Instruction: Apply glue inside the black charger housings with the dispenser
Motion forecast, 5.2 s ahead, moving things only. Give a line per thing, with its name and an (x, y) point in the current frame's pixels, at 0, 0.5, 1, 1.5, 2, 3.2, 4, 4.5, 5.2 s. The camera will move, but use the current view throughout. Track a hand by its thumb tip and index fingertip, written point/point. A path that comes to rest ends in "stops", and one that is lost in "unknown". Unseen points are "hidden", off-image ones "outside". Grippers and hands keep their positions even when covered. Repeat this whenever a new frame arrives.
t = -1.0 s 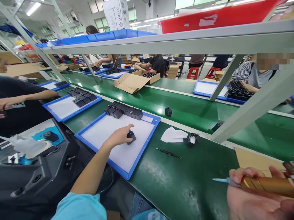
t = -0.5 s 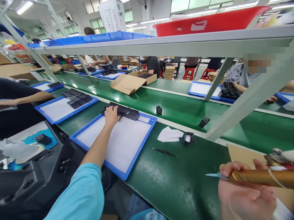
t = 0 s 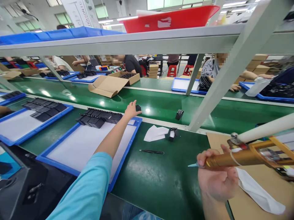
gold glue dispenser with blue tip: (239, 158) (240, 155) (235, 155) (232, 154) (238, 156) (237, 161) (237, 166) (236, 165) (238, 168)
black charger housing: (138, 109) (161, 141) (182, 150) stops
black charger housing: (180, 114) (180, 114) (180, 114) (165, 116) (161, 181) (158, 172) (173, 172) (174, 172) (180, 176)
left hand: (140, 112)/(135, 102) (160, 147)/(161, 133) (180, 133)/(180, 123) (160, 117)/(161, 112) (154, 178)/(171, 161) (162, 179)/(158, 166) (176, 178)/(173, 168) (175, 178)/(174, 166) (186, 183)/(182, 170)
right hand: (236, 169)/(221, 146) (233, 166)/(217, 156) (232, 166)/(218, 155) (231, 167)/(217, 156) (233, 169)/(219, 156) (229, 172)/(212, 154) (221, 174)/(211, 161) (226, 177)/(208, 152) (223, 179)/(209, 159)

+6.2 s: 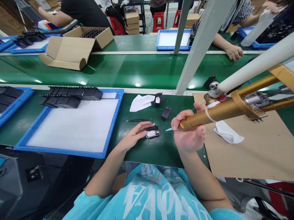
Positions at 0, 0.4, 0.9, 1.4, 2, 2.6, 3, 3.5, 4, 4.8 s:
black charger housing: (152, 132) (152, 131) (153, 131) (153, 133) (154, 135) (114, 111) (119, 112) (132, 126) (102, 95) (101, 94)
black charger housing: (210, 82) (210, 82) (210, 82) (210, 82) (210, 82) (210, 82) (210, 82) (210, 82) (210, 82) (126, 69)
left hand: (148, 131)/(151, 123) (157, 132)/(158, 126) (152, 125)/(158, 121) (158, 134)/(161, 130) (157, 135)/(160, 126) (115, 107)/(111, 99) (113, 106)/(118, 97) (123, 120)/(132, 104) (107, 96)/(101, 89) (142, 82)/(137, 73)
right hand: (203, 125)/(194, 110) (203, 124)/(195, 108) (203, 122)/(194, 109) (202, 122)/(195, 113) (201, 122)/(196, 110) (200, 120)/(197, 109) (202, 122)/(199, 105) (203, 120)/(199, 102) (203, 122)/(198, 104) (202, 118)/(200, 102)

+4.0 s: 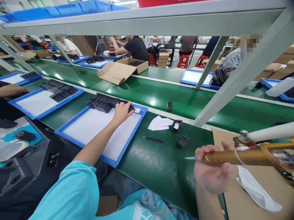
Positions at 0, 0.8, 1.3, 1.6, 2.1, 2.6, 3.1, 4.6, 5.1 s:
gold glue dispenser with blue tip: (246, 157) (246, 154) (244, 155) (245, 154) (245, 155) (245, 160) (243, 160) (242, 164) (247, 159)
black charger housing: (170, 106) (163, 101) (167, 161) (168, 161) (169, 160) (169, 160) (178, 159) (178, 163) (168, 161)
left hand: (134, 110)/(132, 103) (165, 106)/(162, 98) (159, 169)/(171, 155) (167, 159)/(170, 155) (163, 159)/(165, 151) (168, 166)/(165, 154) (176, 165)/(175, 154) (182, 170)/(182, 157) (170, 168)/(171, 155)
right hand: (228, 164)/(222, 143) (227, 159)/(226, 142) (225, 159)/(223, 144) (225, 159)/(222, 144) (225, 159)/(222, 144) (222, 165)/(217, 148) (223, 166)/(215, 148) (220, 170)/(208, 151) (229, 168)/(218, 143)

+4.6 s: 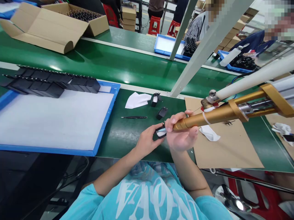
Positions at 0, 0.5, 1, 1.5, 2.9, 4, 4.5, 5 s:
gold glue dispenser with blue tip: (214, 116) (216, 112) (218, 113) (219, 114) (219, 114) (220, 113) (218, 114) (213, 117)
black charger housing: (160, 132) (151, 133) (153, 133) (157, 135) (92, 108) (87, 111) stops
black charger housing: (155, 100) (155, 100) (155, 100) (155, 100) (155, 100) (142, 138) (141, 135) (148, 136)
left hand: (163, 137)/(162, 127) (153, 138)/(153, 127) (158, 135)/(160, 130) (160, 136)/(158, 130) (94, 110)/(87, 98) (137, 143)/(152, 127) (139, 133)/(141, 129) (152, 139)/(150, 130)
right hand: (197, 126)/(186, 114) (203, 123)/(194, 105) (206, 123)/(198, 106) (202, 123)/(198, 107) (204, 122)/(202, 108) (203, 122)/(200, 108) (201, 122)/(196, 106) (198, 127)/(181, 110)

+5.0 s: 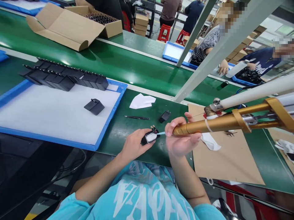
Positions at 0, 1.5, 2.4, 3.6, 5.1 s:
gold glue dispenser with blue tip: (217, 125) (215, 123) (221, 120) (220, 120) (216, 121)
black charger housing: (94, 107) (94, 107) (94, 107) (94, 107) (85, 116)
black charger housing: (149, 137) (158, 134) (153, 133) (157, 137) (98, 115)
left hand: (153, 140)/(152, 131) (161, 139)/(159, 128) (156, 130)/(160, 127) (158, 142)/(160, 132) (73, 107)/(96, 96)
right hand: (201, 133)/(186, 115) (200, 132)/(186, 119) (210, 129)/(201, 112) stops

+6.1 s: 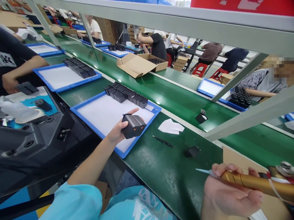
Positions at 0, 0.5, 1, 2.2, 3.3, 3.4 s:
black charger housing: (130, 126) (128, 100) (127, 96) (153, 112) stops
black charger housing: (139, 125) (134, 102) (132, 98) (156, 114) stops
black charger housing: (201, 117) (201, 117) (201, 117) (189, 177) (197, 183) (196, 181)
left hand: (129, 121)/(137, 109) (136, 105)/(131, 93) (137, 100)/(135, 92) (165, 180)/(181, 168) (174, 178)/(183, 176) (172, 177)/(183, 173)
right hand: (263, 195)/(251, 168) (261, 193)/(247, 167) (255, 189)/(244, 168) stops

